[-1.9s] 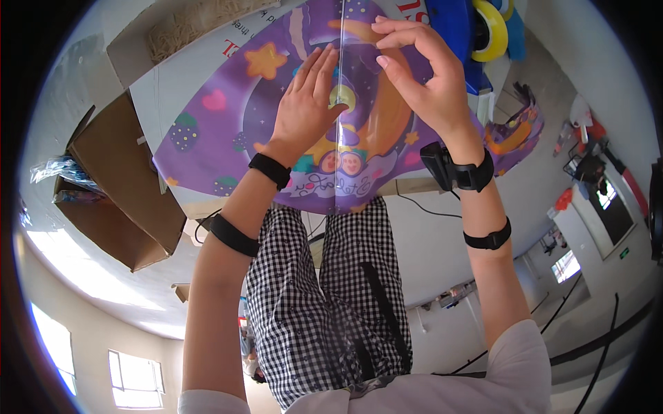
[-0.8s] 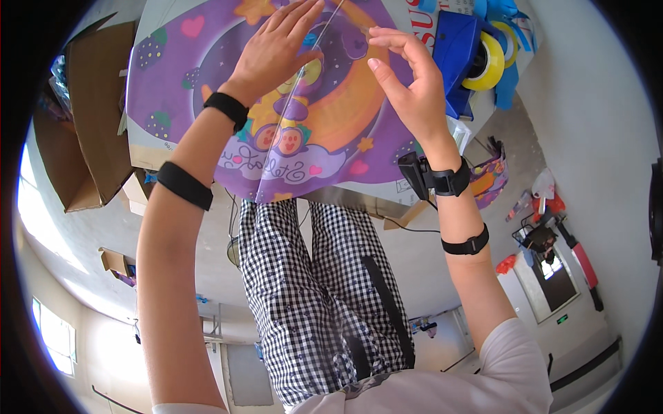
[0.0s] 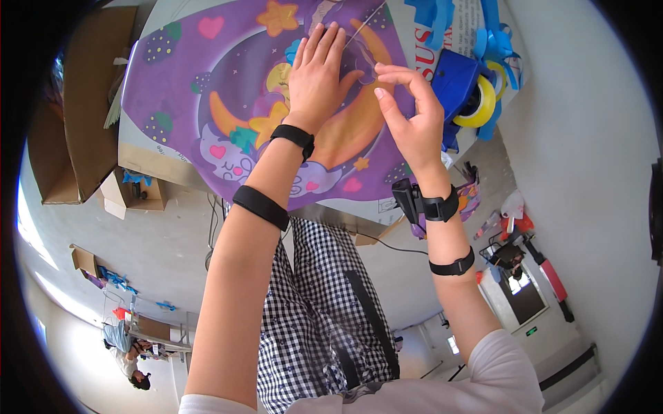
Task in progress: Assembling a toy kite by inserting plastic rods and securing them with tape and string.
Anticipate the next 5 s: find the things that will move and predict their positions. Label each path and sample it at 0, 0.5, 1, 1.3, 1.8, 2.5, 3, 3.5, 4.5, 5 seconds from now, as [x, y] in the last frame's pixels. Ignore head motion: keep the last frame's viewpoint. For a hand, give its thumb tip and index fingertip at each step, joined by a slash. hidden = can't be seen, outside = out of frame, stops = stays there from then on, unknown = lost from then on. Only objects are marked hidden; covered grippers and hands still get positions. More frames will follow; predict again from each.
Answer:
clear tape strip: [363, 57] [354, 87] [365, 108] [369, 92] [372, 50] [367, 37] [361, 40] stops
left hand: [357, 74]/[343, 32] [358, 72]/[341, 30] [356, 72]/[341, 27] [325, 105]/[311, 62] [325, 123]/[318, 83] [340, 126]/[344, 89] unknown
right hand: [381, 92]/[385, 81] [360, 131]/[362, 126] [382, 151]/[393, 142] [413, 117]/[423, 105] [422, 32]/[429, 20] [401, 9]/outside [387, 8]/outside [388, 10]/outside [384, 9]/outside [382, 8]/outside

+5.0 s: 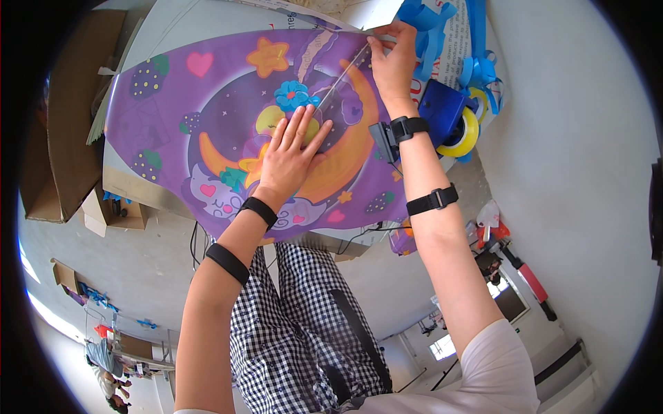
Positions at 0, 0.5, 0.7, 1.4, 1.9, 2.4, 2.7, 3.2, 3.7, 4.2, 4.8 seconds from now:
purple cartoon kite: [269, 137] hidden hidden hidden [270, 137] [296, 136] [302, 139] stops
clear tape strip: [346, 70] [346, 69] [344, 70] [343, 71] [351, 69] [355, 66] [359, 64] [365, 57] [366, 57] [356, 98] [329, 137]
right hand: [369, 37]/[387, 26] [368, 35]/[387, 25] [367, 35]/[387, 25] [367, 36]/[386, 25] [378, 35]/[390, 24] [375, 45]/[392, 26] [376, 47]/[395, 28] [377, 46]/[395, 31] [375, 46]/[387, 43] [354, 144]/[355, 139] [318, 196]/[319, 193]

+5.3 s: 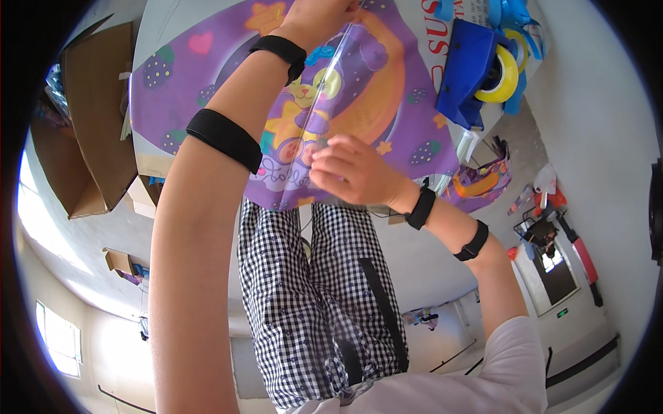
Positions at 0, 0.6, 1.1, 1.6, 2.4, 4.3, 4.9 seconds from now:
purple cartoon kite: [306, 103] [309, 104] [292, 102] [292, 103] [278, 106] [295, 101] [282, 109]
clear tape strip: [331, 103] [318, 162] [331, 122] [357, 82] [317, 103] [296, 182] [290, 205]
left hand: [352, 10]/[347, 5] [359, 8]/[354, 5] [307, 105]/[297, 82] [325, 110]/[300, 79] [294, 159]/[268, 139] [303, 71]/[295, 69] [268, 122]/[259, 100]
right hand: [321, 179]/[323, 178] [305, 247]/[305, 244] [354, 180]/[355, 172] [425, 85]/[442, 58] [389, 79]/[398, 50] [298, 287]/[296, 283] [336, 267]/[321, 264]

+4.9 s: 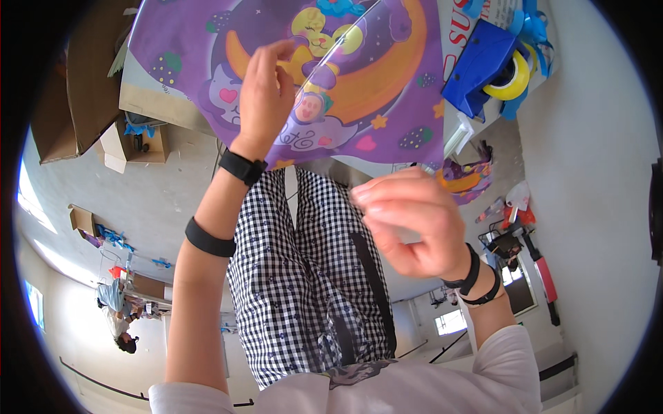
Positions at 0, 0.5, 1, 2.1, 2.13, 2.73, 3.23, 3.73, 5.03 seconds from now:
clear tape strip: [334, 140] [416, 76] [423, 23] [379, 14] [379, 15] [376, 17] [374, 17] stops
left hand: [294, 67]/[293, 42] [332, 74]/[303, 40] [333, 77]/[303, 43] [334, 86]/[299, 47] [334, 86]/[299, 47] unknown
right hand: [366, 222]/[369, 208] [497, 111]/[525, 92] outside outside outside outside outside outside outside

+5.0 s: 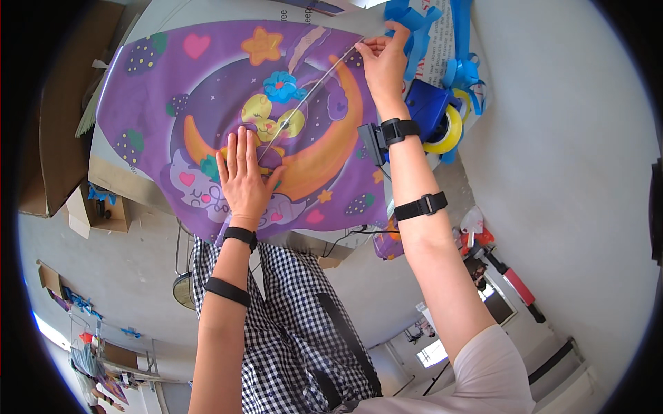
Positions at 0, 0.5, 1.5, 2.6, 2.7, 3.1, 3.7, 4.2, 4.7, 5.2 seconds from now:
purple cartoon kite: hidden [261, 135] [263, 133] [260, 137] [258, 137] [256, 135] [266, 132] [274, 133] [288, 129] [292, 133]
right hand: [358, 43]/[384, 25] [357, 43]/[384, 26] [365, 39]/[394, 25] [354, 55]/[343, 48] [349, 66]/[333, 58] [303, 112]/[290, 108] [378, 30]/[368, 26] [355, 56]/[377, 55] [355, 39]/[364, 51] [371, 38]/[368, 41]

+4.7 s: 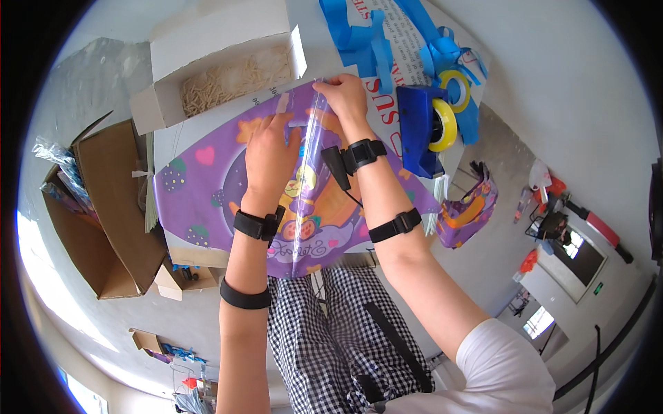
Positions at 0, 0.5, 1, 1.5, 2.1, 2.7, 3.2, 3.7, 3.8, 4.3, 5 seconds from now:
purple cartoon kite: [298, 184] [297, 191] [334, 207] [343, 218] [358, 219] [345, 212] [346, 210] [340, 213] [338, 214] [338, 217] [337, 221]
clear tape strip: [314, 129] [317, 134] [364, 162] hidden hidden hidden hidden hidden hidden hidden hidden
left hand: [294, 129]/[289, 115] [295, 123]/[288, 109] [368, 170]/[361, 139] [435, 196]/[432, 184] [438, 204]/[427, 199] [426, 187]/[414, 185] [436, 190]/[424, 185] [422, 191]/[415, 190] [419, 190]/[412, 190] [426, 184]/[418, 183] [419, 175]/[415, 178]
right hand: [312, 86]/[327, 90] [318, 85]/[321, 85] [380, 161]/[385, 140] [465, 155]/[438, 150] [456, 182]/[459, 170] [435, 176]/[442, 168] [435, 175]/[443, 166] [435, 174]/[442, 163] [433, 172]/[441, 162] [434, 170]/[441, 160] [429, 168]/[436, 158]

